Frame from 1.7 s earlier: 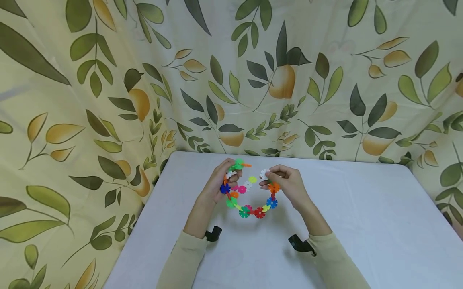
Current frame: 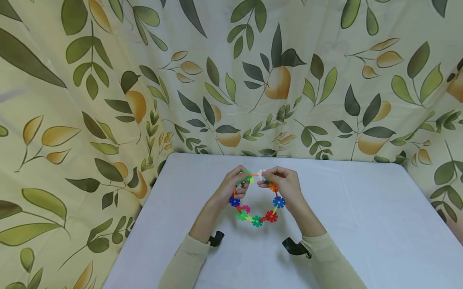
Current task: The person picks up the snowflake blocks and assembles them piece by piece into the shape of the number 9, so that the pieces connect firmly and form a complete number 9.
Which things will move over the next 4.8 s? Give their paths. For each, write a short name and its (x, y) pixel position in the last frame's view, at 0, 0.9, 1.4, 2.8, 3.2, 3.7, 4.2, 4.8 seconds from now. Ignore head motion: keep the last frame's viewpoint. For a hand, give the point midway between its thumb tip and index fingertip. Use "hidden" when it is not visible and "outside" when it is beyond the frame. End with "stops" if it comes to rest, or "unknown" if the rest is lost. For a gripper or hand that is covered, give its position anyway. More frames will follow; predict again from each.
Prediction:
multicolored snowflake block ring: (257, 198) (260, 190) (263, 184) (259, 178) (241, 168) (237, 165) stops
left hand: (256, 176) (257, 171) (263, 171) (267, 187) (253, 177) (248, 175) stops
right hand: (271, 173) (279, 165) (286, 162) (286, 159) (278, 165) (259, 193) (252, 214) (253, 212)

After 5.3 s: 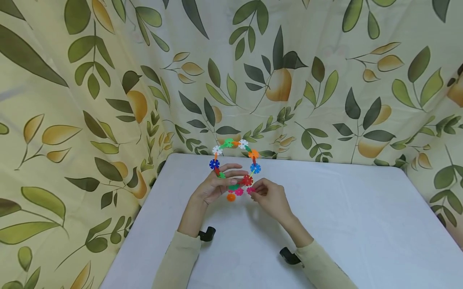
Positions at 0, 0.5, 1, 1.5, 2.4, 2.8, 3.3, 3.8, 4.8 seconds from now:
pink snowflake block: (250, 190) (255, 182) (256, 179) stops
left hand: (247, 173) (245, 170) (245, 169) (249, 171) (247, 168) (248, 168) (254, 169) stops
right hand: (259, 192) (262, 182) stops

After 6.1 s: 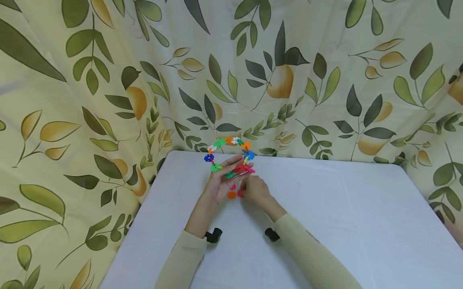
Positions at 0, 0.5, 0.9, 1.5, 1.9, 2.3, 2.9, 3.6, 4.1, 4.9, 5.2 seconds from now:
multicolored snowflake block ring: (229, 157) (229, 157) (227, 157) (228, 158) (229, 158) (229, 158) (232, 160) (230, 159) (228, 157) (219, 153) (221, 154)
pink snowflake block: (240, 193) (242, 194) (252, 181) (257, 174) (258, 174) (259, 173) (259, 174) (256, 175) (254, 174) (249, 170) (250, 170)
right hand: (248, 192) (251, 192) (261, 179) (269, 172) (270, 172) (270, 171) (271, 172) (266, 174) (266, 174) (254, 184) (253, 184)

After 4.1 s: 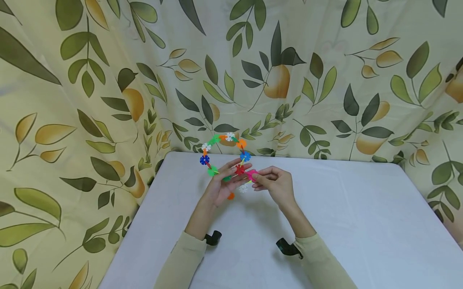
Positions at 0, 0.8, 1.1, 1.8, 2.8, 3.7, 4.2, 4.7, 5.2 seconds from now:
multicolored snowflake block ring: (225, 157) (217, 154) (218, 155) (217, 155) (212, 156) (217, 157) (218, 159) (215, 157) (212, 157)
pink snowflake block: (245, 173) (240, 168) (241, 169) (241, 168) (238, 167) (241, 169) (242, 170) (240, 169) (236, 166)
pink snowflake block: (252, 174) (246, 170) (247, 171) (247, 170) (243, 168) (248, 170) (249, 171) (246, 170) (243, 168)
white snowflake block: (244, 185) (244, 185) (244, 183) (250, 181) (250, 179) (252, 177) (253, 176) (251, 174) (248, 173)
left hand: (247, 163) (239, 159) (241, 160) (240, 161) (236, 158) (244, 163) (247, 164) (243, 162) (239, 159)
right hand: (263, 174) (252, 185) (251, 185) (256, 185) (256, 178) (260, 177) (260, 177) (257, 177) (254, 187)

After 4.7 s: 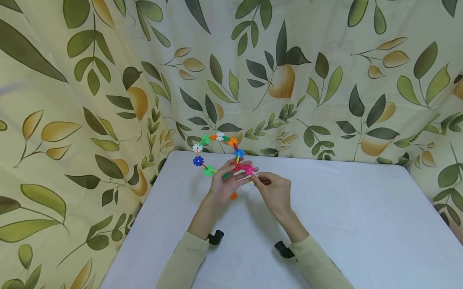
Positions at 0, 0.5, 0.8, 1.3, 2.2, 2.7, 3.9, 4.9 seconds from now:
multicolored snowflake block ring: (218, 157) (215, 156) (214, 155) (213, 156) (211, 157) (212, 156) (213, 158) (210, 153)
pink snowflake block: (243, 169) (240, 166) (239, 165) (237, 164) (235, 162) (237, 163) (239, 164) (235, 162)
pink snowflake block: (250, 170) (246, 168) (246, 167) (244, 166) (242, 164) (243, 164) (246, 166) (243, 165)
white snowflake block: (247, 189) (246, 189) (246, 189) (252, 188) (251, 178) stops
left hand: (246, 162) (242, 159) (242, 159) (240, 158) (238, 157) (240, 157) (246, 162) (240, 156)
right hand: (261, 177) (257, 187) (255, 191) (259, 189) (262, 176) (263, 174) (264, 174) (241, 190)

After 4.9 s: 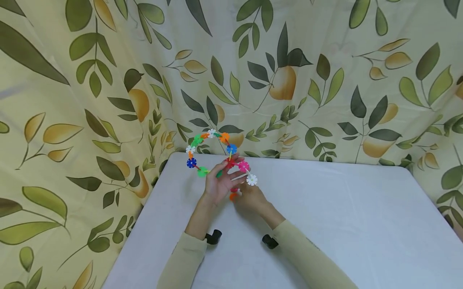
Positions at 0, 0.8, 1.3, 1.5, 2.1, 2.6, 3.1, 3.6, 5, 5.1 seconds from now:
multicolored snowflake block ring: (211, 154) (209, 154) (200, 155) (200, 155) (199, 156) (203, 159) (204, 161) (206, 164) (196, 158) (197, 159)
pink snowflake block: (237, 164) (235, 162) (228, 158) (228, 159) (227, 158) (231, 158) (233, 159) (234, 159) (223, 155) (223, 155)
pink snowflake block: (244, 166) (242, 164) (234, 158) (235, 159) (234, 158) (237, 159) (240, 160) (240, 160) (230, 156) (230, 156)
white snowflake block: (249, 173) (247, 171) (241, 164) (241, 163) (240, 163) (244, 163) (245, 163) (247, 163) (236, 160) (236, 160)
white snowflake block: (252, 180) (251, 178) (246, 168) (246, 168) (244, 167) (248, 168) (250, 168) (251, 167) (240, 164) (240, 165)
orange snowflake block: (233, 197) (240, 192) (244, 182) (245, 178) (248, 175) (250, 175) (252, 175) (256, 174) (242, 172) (242, 173)
left hand: (241, 158) (238, 157) (229, 156) (229, 156) (229, 154) (236, 157) (240, 158) (241, 158) (230, 154) (230, 154)
right hand: (242, 192) (246, 195) (251, 186) (253, 183) (256, 180) (258, 179) (259, 178) (261, 177) (242, 192) (244, 194)

